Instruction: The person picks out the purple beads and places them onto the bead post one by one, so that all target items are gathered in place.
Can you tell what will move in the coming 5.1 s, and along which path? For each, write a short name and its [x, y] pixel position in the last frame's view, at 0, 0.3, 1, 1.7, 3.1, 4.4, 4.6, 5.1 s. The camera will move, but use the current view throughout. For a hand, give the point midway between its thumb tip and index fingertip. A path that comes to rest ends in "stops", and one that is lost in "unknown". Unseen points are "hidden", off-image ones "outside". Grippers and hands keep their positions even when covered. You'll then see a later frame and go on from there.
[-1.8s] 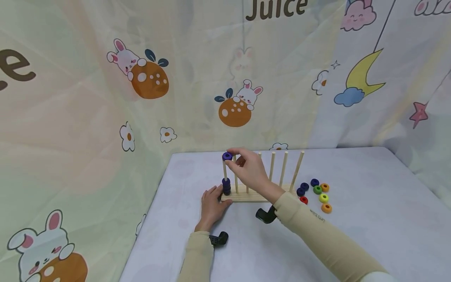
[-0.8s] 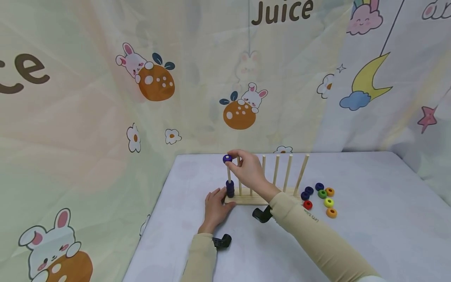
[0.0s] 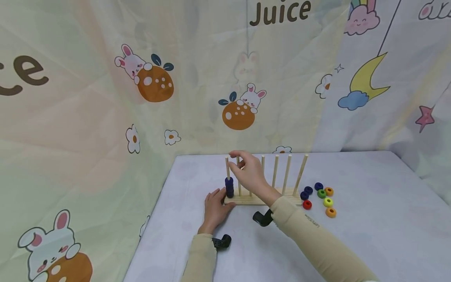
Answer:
right hand: [230, 159] [235, 157] [256, 174] [275, 188] [310, 195] [306, 197] stops

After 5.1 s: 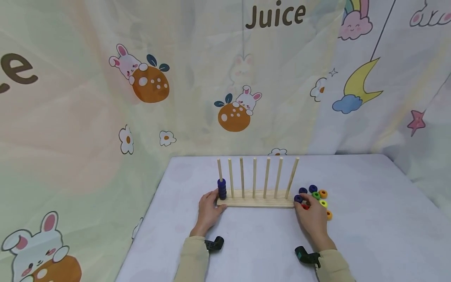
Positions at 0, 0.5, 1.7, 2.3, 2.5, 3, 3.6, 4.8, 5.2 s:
purple bead: [298, 199] [294, 199] [271, 207] [265, 207] [261, 204] [251, 189] [243, 182] [228, 165] [224, 158]
right hand: [301, 199] [297, 200] [273, 209] [266, 209] [262, 206] [252, 191] [244, 183] [229, 166] [225, 159]

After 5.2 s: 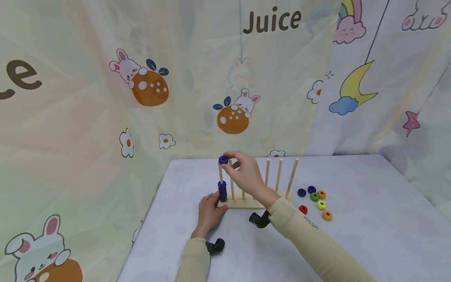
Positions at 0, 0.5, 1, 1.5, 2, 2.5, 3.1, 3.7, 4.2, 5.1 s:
purple bead: [223, 160] [221, 158] [219, 160] [219, 163] [221, 180] stops
right hand: [224, 161] [222, 158] [219, 161] [220, 163] [222, 163] [235, 165] [248, 179] [260, 192] [275, 198] [300, 194]

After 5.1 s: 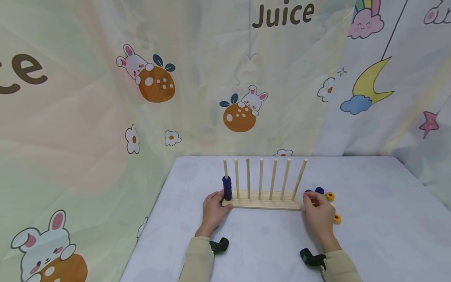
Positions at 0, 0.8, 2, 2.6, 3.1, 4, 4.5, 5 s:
purple bead: [309, 192] [310, 194] [304, 195] [306, 195] [304, 196] [288, 201] [278, 202] [267, 200]
right hand: [308, 196] [313, 195] [307, 195] [309, 195] [307, 196] [290, 202] [279, 204] [267, 202]

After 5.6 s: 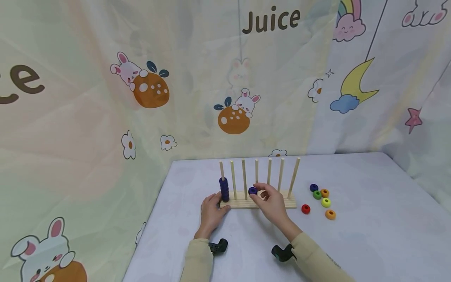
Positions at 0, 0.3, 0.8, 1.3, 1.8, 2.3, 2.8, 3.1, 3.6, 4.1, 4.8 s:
purple bead: [252, 191] [250, 187] [245, 183] [240, 177] [233, 171] [227, 164] [224, 159] [222, 159] [221, 163] [223, 176] [223, 176]
right hand: [254, 192] [251, 189] [246, 184] [241, 178] [234, 172] [228, 165] [224, 160] [222, 159] [222, 163] [224, 162] [236, 168]

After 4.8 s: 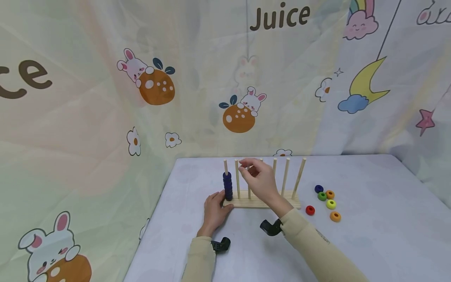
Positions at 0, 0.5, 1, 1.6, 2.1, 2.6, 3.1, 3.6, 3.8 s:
right hand: [241, 167] [251, 180] [262, 190] [278, 194] [295, 193] [309, 190] [319, 189] [327, 188] [325, 188]

